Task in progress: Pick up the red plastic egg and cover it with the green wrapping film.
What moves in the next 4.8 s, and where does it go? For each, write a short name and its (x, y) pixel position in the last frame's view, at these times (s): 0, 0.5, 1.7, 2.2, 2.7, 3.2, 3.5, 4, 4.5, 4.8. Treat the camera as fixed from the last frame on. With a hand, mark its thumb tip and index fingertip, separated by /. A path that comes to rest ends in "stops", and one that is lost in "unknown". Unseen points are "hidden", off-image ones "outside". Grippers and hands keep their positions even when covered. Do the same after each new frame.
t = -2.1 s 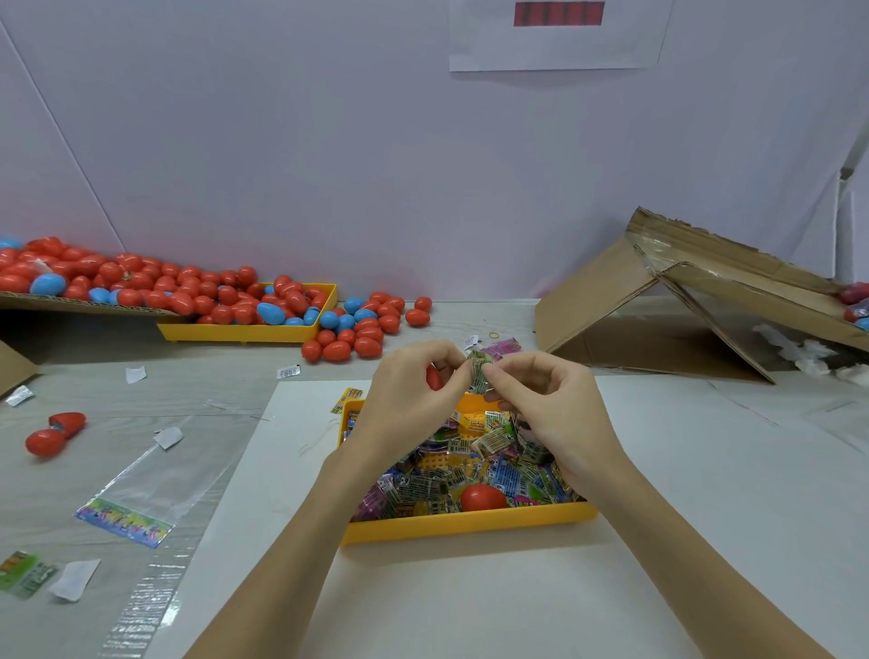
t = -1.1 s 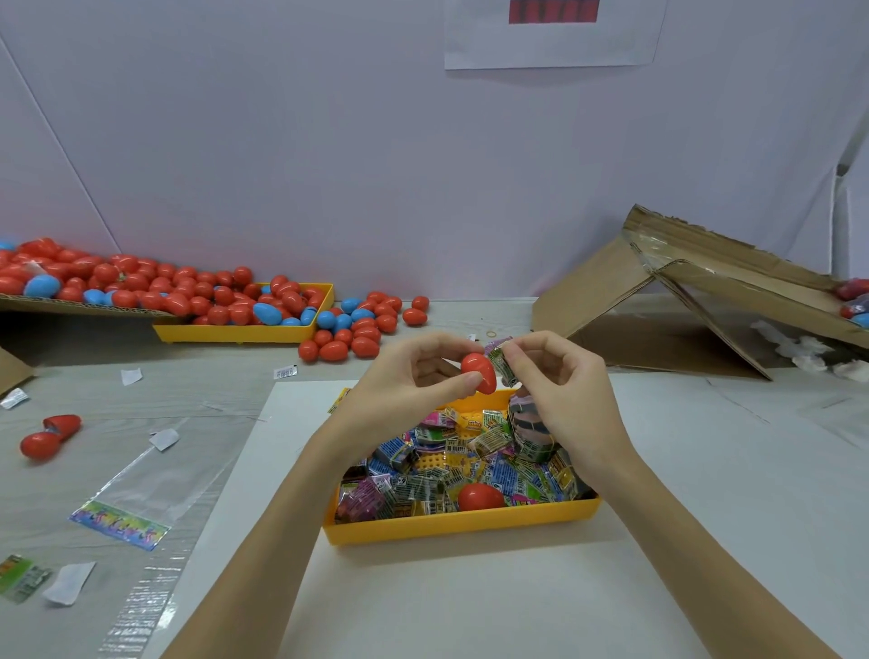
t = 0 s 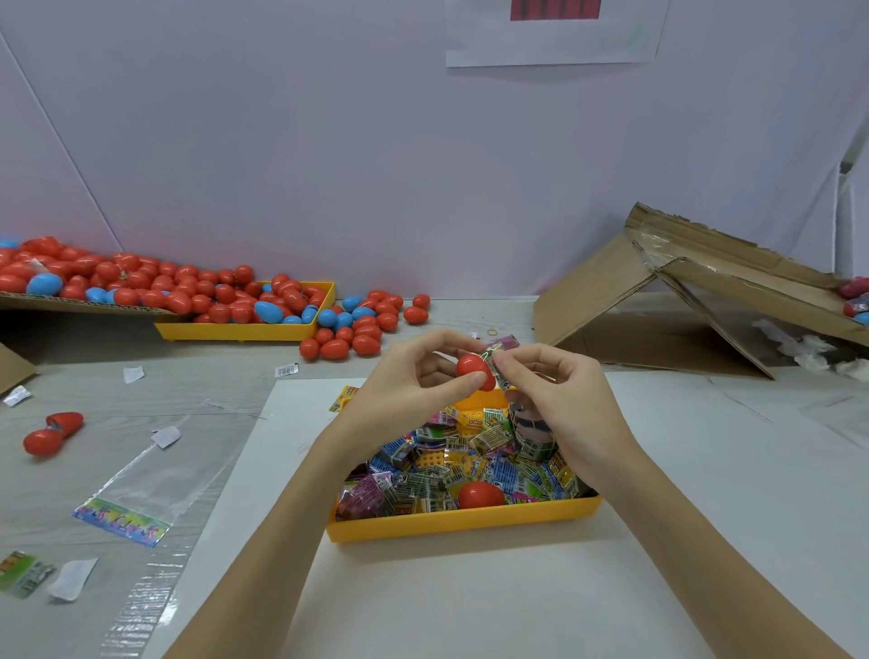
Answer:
left hand: (483, 376)/(485, 349) (478, 365)/(480, 340) (480, 367)/(486, 331) (483, 370)/(490, 339) (478, 369)/(488, 343) (482, 375)/(487, 342) (482, 372)/(486, 343) (476, 366)/(487, 340) (476, 363)/(482, 335) (479, 362)/(468, 316)
right hand: (500, 351)/(494, 357) (494, 356)/(504, 341) (515, 349)/(500, 350) (507, 351)/(495, 356) (510, 351)/(496, 353) (513, 351)/(498, 354) (502, 359)/(496, 356) (507, 358)/(507, 358) (501, 364)/(493, 370) (500, 366)/(493, 370)

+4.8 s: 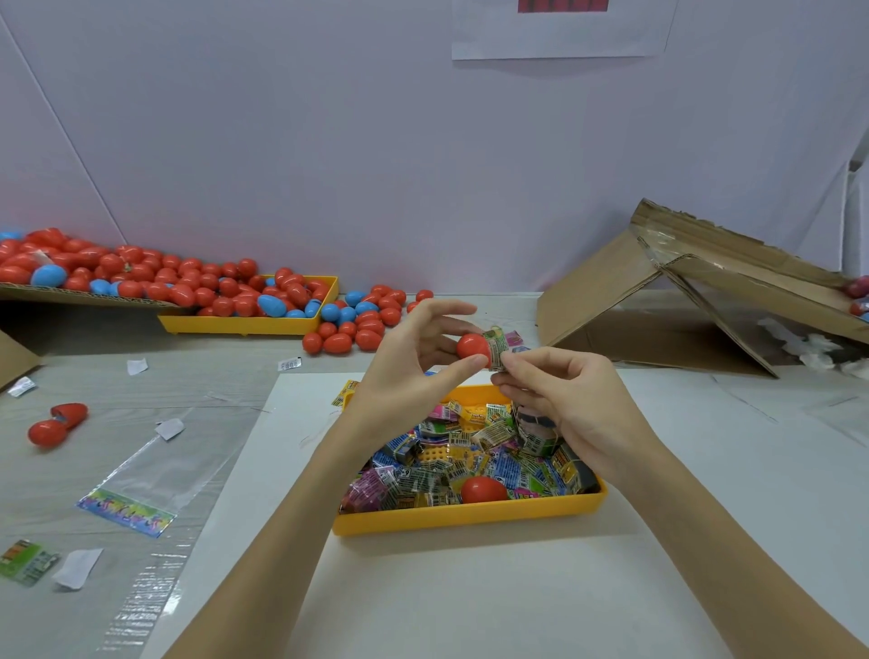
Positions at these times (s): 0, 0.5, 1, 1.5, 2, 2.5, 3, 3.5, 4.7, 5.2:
red plastic egg: (475, 349) (483, 351) (488, 354) (495, 358) (495, 357) (494, 356) (491, 353) (507, 361) (519, 321) hidden
green wrapping film: (496, 347) (502, 349) (507, 361) (513, 362) (513, 361) (512, 361) (507, 361) (513, 365) (531, 321) hidden
left hand: (483, 357)/(472, 311) (487, 362)/(488, 323) (491, 367)/(497, 314) (500, 376)/(494, 332) (495, 372)/(498, 319) (494, 365)/(498, 325) (493, 366)/(492, 313) (488, 355)/(499, 322) (465, 319)/(479, 282) (461, 331)/(475, 353)
right hand: (505, 361)/(497, 365) (499, 364)/(498, 352) (506, 347)/(479, 356) (517, 349)/(492, 349) (518, 346)/(494, 346) (518, 344)/(493, 340) (504, 349)/(480, 352) (508, 345)/(473, 355) (514, 321)/(518, 305) (590, 270)/(595, 243)

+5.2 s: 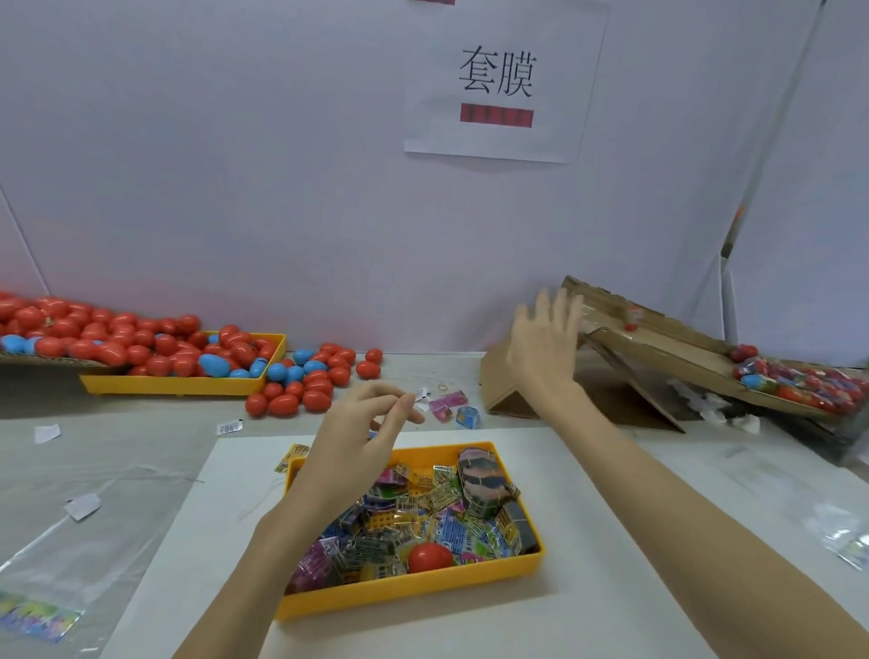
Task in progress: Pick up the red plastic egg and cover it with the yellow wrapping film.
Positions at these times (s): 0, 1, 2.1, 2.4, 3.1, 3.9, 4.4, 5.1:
red plastic egg: (368, 370) (358, 378) (411, 426) (377, 401) (399, 438) (403, 443) (401, 442) (398, 431)
yellow wrapping film: hidden hidden hidden hidden (432, 423) (427, 440) (426, 441) (425, 425)
left hand: (410, 397)/(423, 417) (355, 413)/(357, 419) (415, 429)/(417, 401) (380, 389)/(384, 372) (403, 415)/(417, 401) (412, 424)/(426, 411) (409, 420)/(424, 411) (413, 413)/(421, 402)
right hand: (525, 337)/(529, 313) (368, 391)/(348, 361) (406, 421)/(401, 401) (405, 477)/(412, 462) (438, 412)/(429, 435) (425, 432)/(424, 445) (423, 435)/(422, 447) (427, 418)/(424, 426)

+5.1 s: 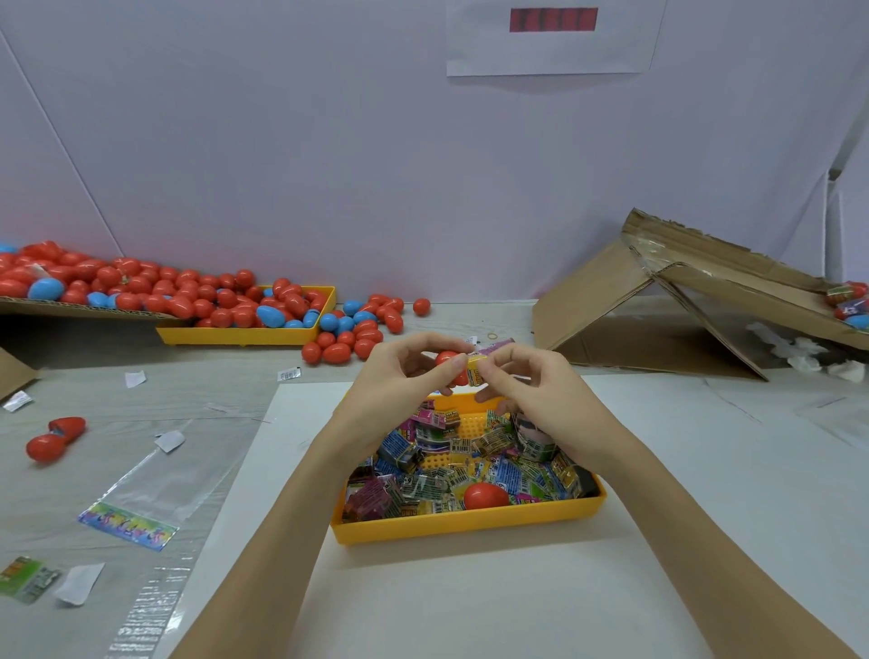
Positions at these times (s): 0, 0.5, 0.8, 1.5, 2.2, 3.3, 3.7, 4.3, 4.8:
red plastic egg: (452, 367) (454, 357) (464, 357) (482, 351) (478, 345) (490, 333) hidden hidden hidden
yellow wrapping film: (477, 368) (475, 358) (480, 360) (487, 360) (470, 340) (487, 329) hidden hidden hidden
left hand: (464, 356)/(472, 345) (471, 371)/(469, 335) (469, 370)/(476, 326) (468, 354)/(476, 315) (474, 351)/(477, 316) (478, 348)/(453, 297) (429, 325)/(431, 330) (390, 361)/(387, 366) (394, 350)/(396, 347)
right hand: (479, 362)/(475, 371) (470, 369)/(476, 365) (483, 356)/(469, 356) (484, 346)/(464, 356) (488, 339)/(463, 350) (494, 326)/(497, 311) (630, 256)/(623, 214) (426, 332)/(383, 294) (414, 335)/(407, 307)

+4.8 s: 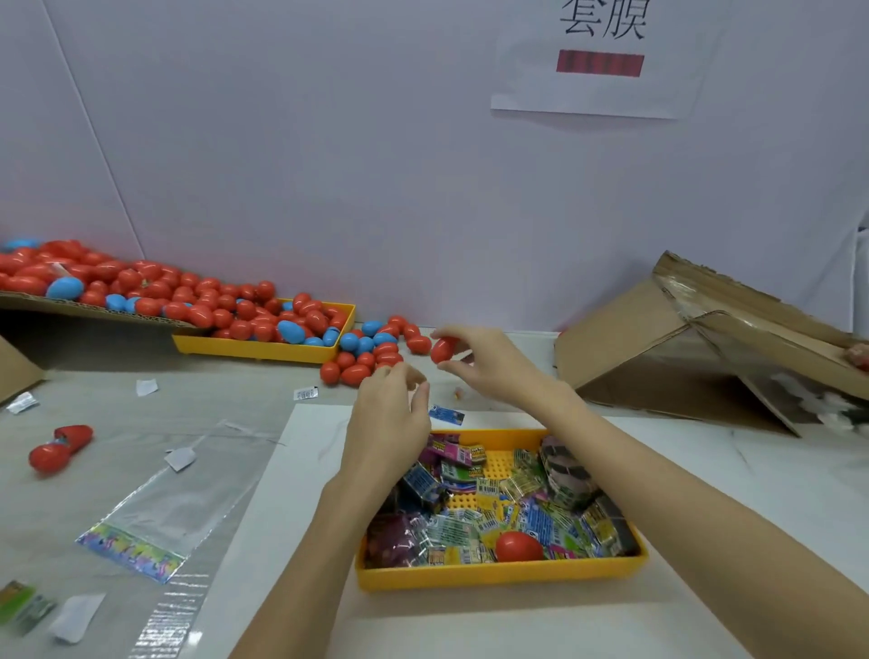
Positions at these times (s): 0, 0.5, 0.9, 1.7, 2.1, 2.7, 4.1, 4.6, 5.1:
red plastic egg: (443, 351) (521, 418) (487, 396) (498, 407) (495, 406) (509, 443) (481, 418) stops
yellow wrapping film: hidden hidden hidden (524, 422) (533, 416) (552, 397) (521, 423) (523, 426) (514, 428)
red plastic egg: (420, 345) (552, 373) stops
left hand: (423, 379)/(423, 375) (520, 406)/(513, 409) (490, 392)/(492, 388) (487, 381)/(499, 389) (490, 395)/(489, 391) (550, 402)/(541, 429) (521, 423)/(514, 426) stops
right hand: (440, 363)/(434, 334) (501, 435)/(501, 398) (506, 467)/(500, 430) (530, 422)/(535, 417) (541, 414)/(528, 411) (551, 392)/(524, 376) (527, 414)/(530, 413) (530, 412)/(534, 409) (519, 428)/(517, 423)

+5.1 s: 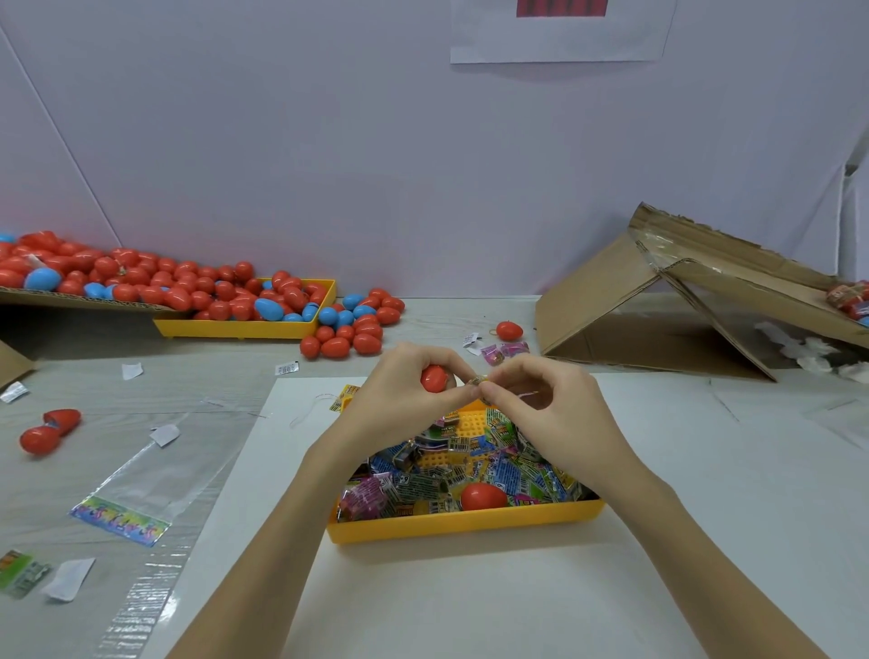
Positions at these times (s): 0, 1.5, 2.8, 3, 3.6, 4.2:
red plastic egg: (434, 379) (478, 368) (469, 364) (464, 365) (478, 351) (485, 350)
yellow wrapping film: (478, 386) (505, 362) (493, 363) (490, 367) (494, 358) (509, 351)
left hand: (484, 384)/(479, 385) (478, 355)/(489, 347) (475, 354)/(479, 347) (473, 351)/(478, 346) (485, 347)/(491, 334) (495, 358)/(496, 327)
right hand: (482, 386)/(481, 381) (514, 354)/(497, 355) (504, 362)/(499, 366) (501, 362)/(496, 370) (506, 361)/(494, 353) (507, 363)/(502, 350)

